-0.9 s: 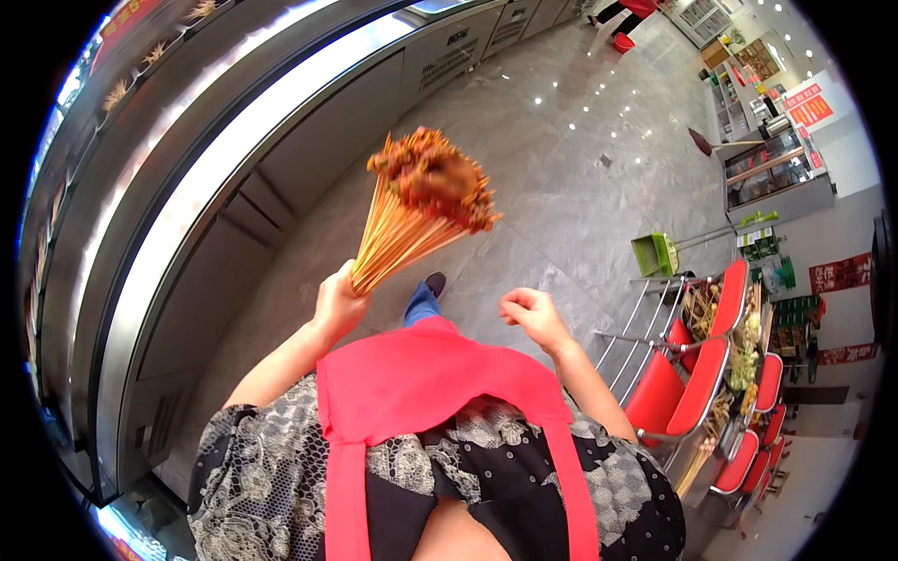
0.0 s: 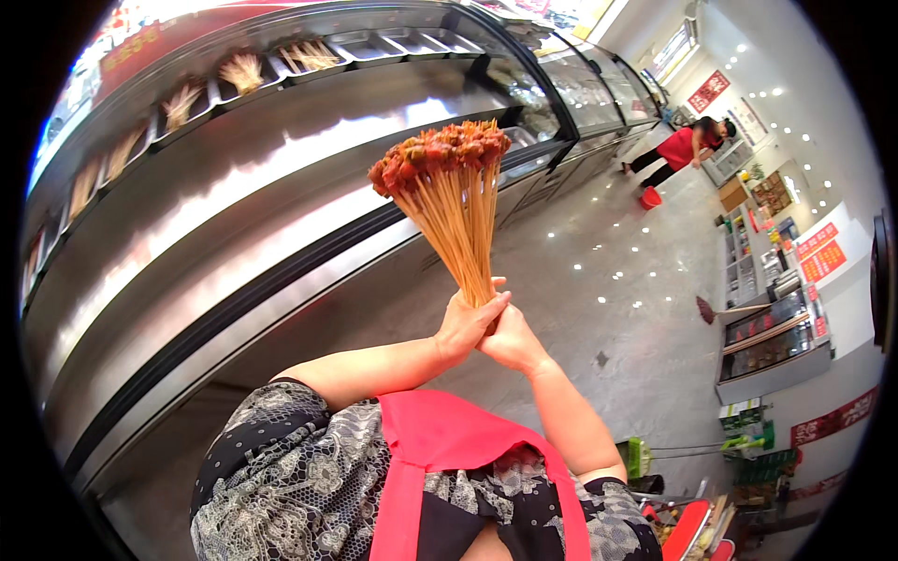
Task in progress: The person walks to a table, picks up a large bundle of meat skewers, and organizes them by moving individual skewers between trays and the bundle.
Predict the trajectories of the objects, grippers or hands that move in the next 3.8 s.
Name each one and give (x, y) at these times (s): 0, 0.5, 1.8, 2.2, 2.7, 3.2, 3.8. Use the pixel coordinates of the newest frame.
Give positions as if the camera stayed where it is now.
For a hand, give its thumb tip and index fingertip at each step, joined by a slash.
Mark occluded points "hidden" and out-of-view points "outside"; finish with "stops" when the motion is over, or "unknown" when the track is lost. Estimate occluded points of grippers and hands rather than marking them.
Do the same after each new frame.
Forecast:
bundle of meat skewers: (449, 189) (481, 136) (522, 98) (521, 102) (516, 106) (508, 105) (491, 107)
left hand: (503, 297)/(502, 289) (513, 194)/(506, 188) (507, 59)/(511, 53) (504, 68)/(510, 62) (504, 58)/(507, 53) (493, 59)/(499, 53) (478, 64)/(482, 58)
right hand: (466, 332)/(468, 305) (480, 227)/(482, 215) (525, 137)/(522, 127) (527, 138)/(524, 128) (522, 143)/(519, 131) (519, 139)/(516, 129) (513, 133)/(509, 123)

